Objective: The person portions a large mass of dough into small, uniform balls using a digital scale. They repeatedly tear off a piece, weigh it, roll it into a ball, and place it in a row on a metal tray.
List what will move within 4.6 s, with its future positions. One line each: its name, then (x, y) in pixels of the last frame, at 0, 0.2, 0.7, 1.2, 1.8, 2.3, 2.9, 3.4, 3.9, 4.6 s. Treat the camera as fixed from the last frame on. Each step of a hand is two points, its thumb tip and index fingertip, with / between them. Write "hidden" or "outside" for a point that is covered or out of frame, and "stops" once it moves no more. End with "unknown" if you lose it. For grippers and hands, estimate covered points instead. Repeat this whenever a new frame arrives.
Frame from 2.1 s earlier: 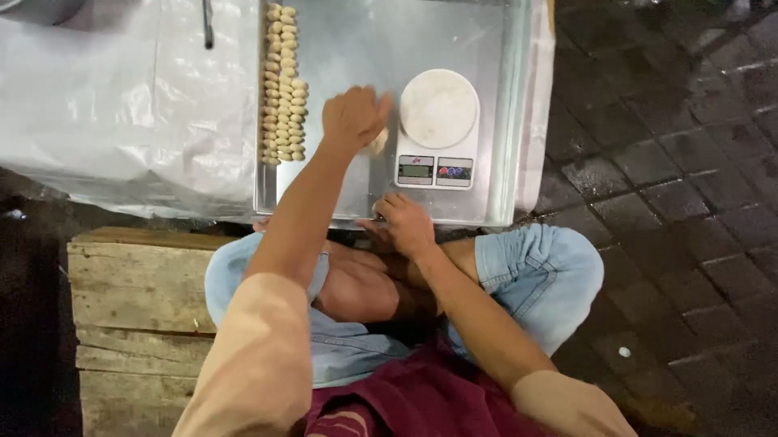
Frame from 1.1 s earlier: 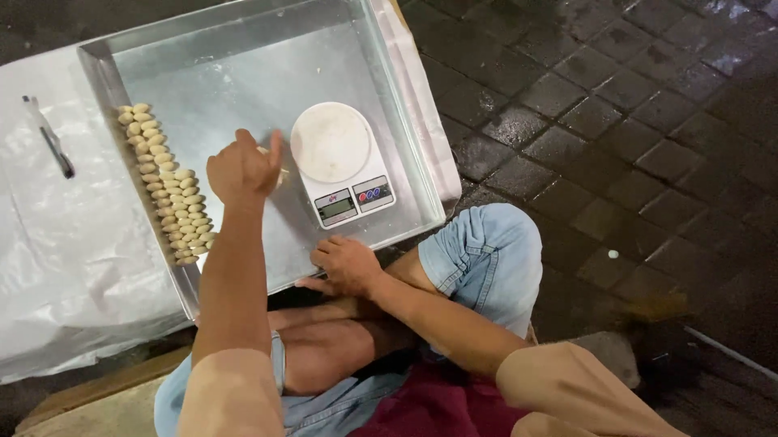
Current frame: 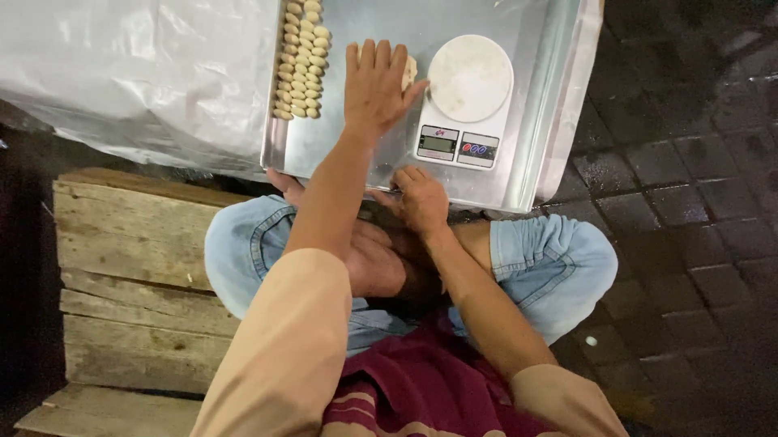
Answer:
large lump of pale dough: (399, 73) (403, 58) (398, 75) (376, 93) (366, 45) (362, 45) (356, 46) (371, 88) (389, 86) (399, 96)
left hand: (427, 79)/(397, 53) (435, 53)/(398, 48) (430, 70)/(395, 64) (374, 165)/(364, 158) (392, 206)/(386, 182) (389, 210)/(386, 185) (391, 213)/(391, 186) (368, 127)/(368, 119) (376, 99)/(386, 73) (388, 114)/(399, 89)
right hand: (369, 192)/(396, 187) (369, 189)/(398, 187) (368, 192)/(396, 187) (380, 187)/(399, 186) (330, 36)/outside unknown

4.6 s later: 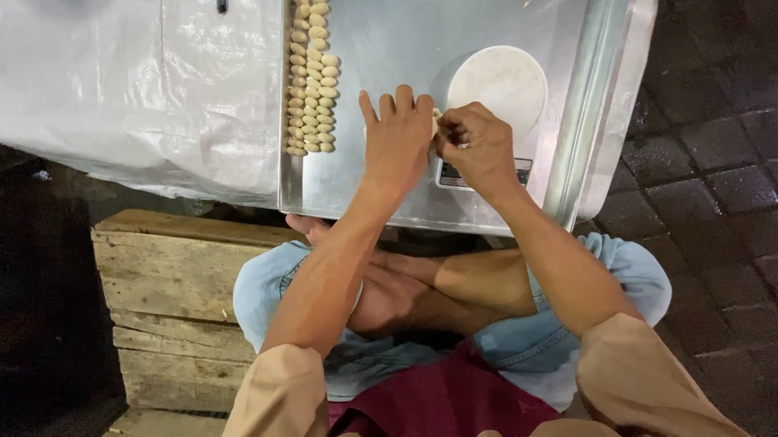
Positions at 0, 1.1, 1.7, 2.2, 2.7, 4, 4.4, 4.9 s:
large lump of pale dough: (419, 124) (412, 110) (412, 107) (431, 98) (452, 101) (412, 98) (400, 107) (400, 107)
small dough ball: hidden (511, 97) (494, 106) (497, 104) hidden (484, 116) (472, 108) (474, 123)
left hand: (408, 142)/(419, 117) (434, 115)/(391, 103) (424, 121)/(392, 92) (438, 128)/(414, 83) (446, 134)/(437, 83) (430, 124)/(401, 90) (476, 117)/(469, 103) (466, 112)/(467, 122)
right hand: (436, 133)/(440, 122) (505, 91)/(514, 85) (496, 104)/(496, 101) (518, 103)/(499, 97) (476, 105)/(477, 83) (481, 120)/(486, 114) (471, 114)/(478, 106) (472, 129)/(476, 111)

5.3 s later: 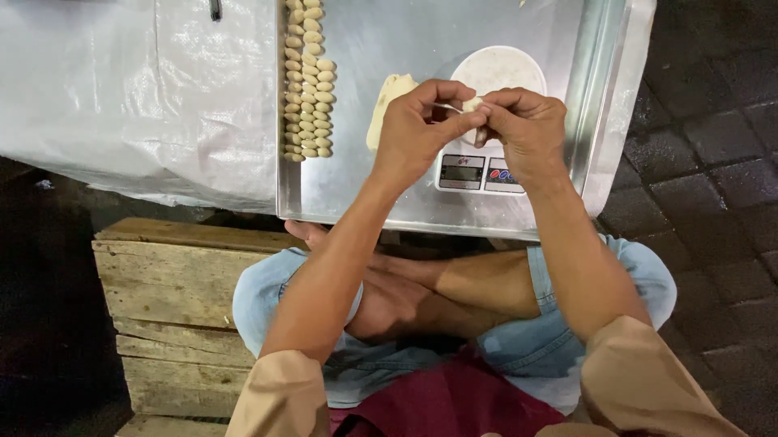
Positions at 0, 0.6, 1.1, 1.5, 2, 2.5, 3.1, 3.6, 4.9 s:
left hand: (483, 118)/(470, 94) (454, 101)/(466, 87) (480, 156)/(497, 139) (477, 137)/(485, 137) (478, 127)/(502, 140) (470, 130)/(503, 119) (452, 222)/(456, 123) (490, 130)/(508, 129) (491, 138)/(511, 103)
right hand: (480, 106)/(481, 103) (449, 125)/(463, 113) (502, 175)/(511, 77) (469, 231)/(468, 115) (494, 194)/(513, 89) (492, 179)/(521, 74) (474, 187)/(504, 80) (497, 143)/(535, 68) (538, 150)/(562, 54)

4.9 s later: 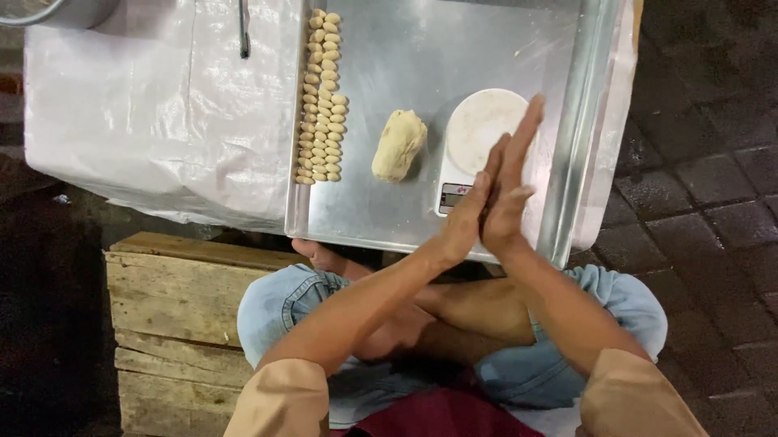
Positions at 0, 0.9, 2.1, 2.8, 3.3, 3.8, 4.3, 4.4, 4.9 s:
large lump of pale dough: (399, 146) (399, 146) (399, 146) (399, 146) (409, 132) (408, 131) (412, 135) (429, 133) (440, 132)
left hand: (486, 168)/(504, 139) (473, 159)/(499, 144) (363, 79)/(373, 64) (338, 96)/(351, 85) (429, 167)/(397, 114) (433, 162)/(384, 115) (423, 158)/(397, 124) (438, 159)/(409, 119) (451, 158)/(423, 115)
right hand: (526, 179)/(547, 99) (494, 186)/(504, 116) (543, 116)/(545, 84) (521, 115)/(531, 87) (482, 131)/(484, 111) (467, 141)/(464, 127) (450, 144)/(456, 125) (447, 147)/(454, 127) (457, 139)/(460, 129)

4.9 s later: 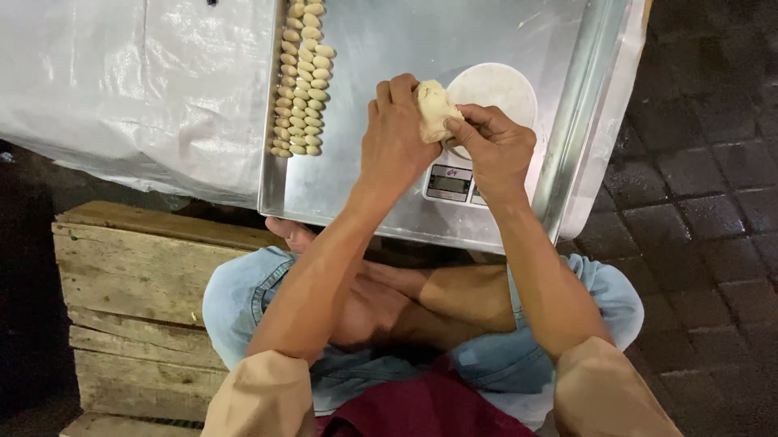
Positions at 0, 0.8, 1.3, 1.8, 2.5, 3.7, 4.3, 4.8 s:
large lump of pale dough: (434, 112) (424, 112) (399, 107) (397, 102) (383, 111) stops
small dough ball: hidden hidden (501, 102) (494, 114) (483, 117) (476, 118) (472, 122) (474, 103)
left hand: (443, 140)/(416, 90) (436, 136)/(403, 89) (410, 132)/(378, 95) (422, 119)/(383, 63) (454, 110)/(453, 79) (467, 114)/(469, 107) (464, 117)/(465, 121) (466, 115)/(467, 98)
right hand: (451, 120)/(455, 109) (457, 122)/(461, 110) (503, 108)/(508, 95) (499, 110)/(508, 96) (485, 118)/(491, 109) (478, 120)/(481, 117) (468, 131)/(475, 113) (478, 112)/(481, 98)

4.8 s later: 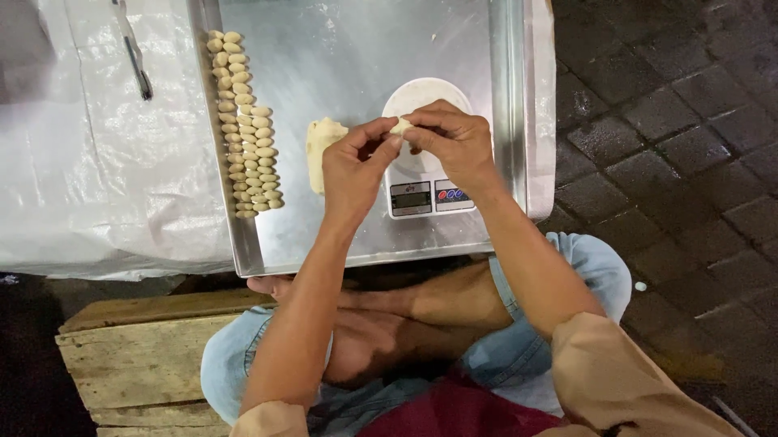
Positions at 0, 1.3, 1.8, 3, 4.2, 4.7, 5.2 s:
small dough ball: (401, 126) (397, 144) hidden hidden hidden hidden hidden
left hand: (396, 139)/(393, 123) (388, 129)/(392, 133) (394, 133)/(399, 128) (397, 158)/(436, 152) (367, 149)/(408, 110) (352, 135)/(417, 117) (364, 183)/(399, 118)
right hand: (406, 133)/(406, 120) (399, 147)/(398, 128) (395, 141)/(393, 128) (422, 217)/(422, 113) (402, 233)/(411, 129) (384, 257)/(380, 156) (385, 272)/(367, 180)

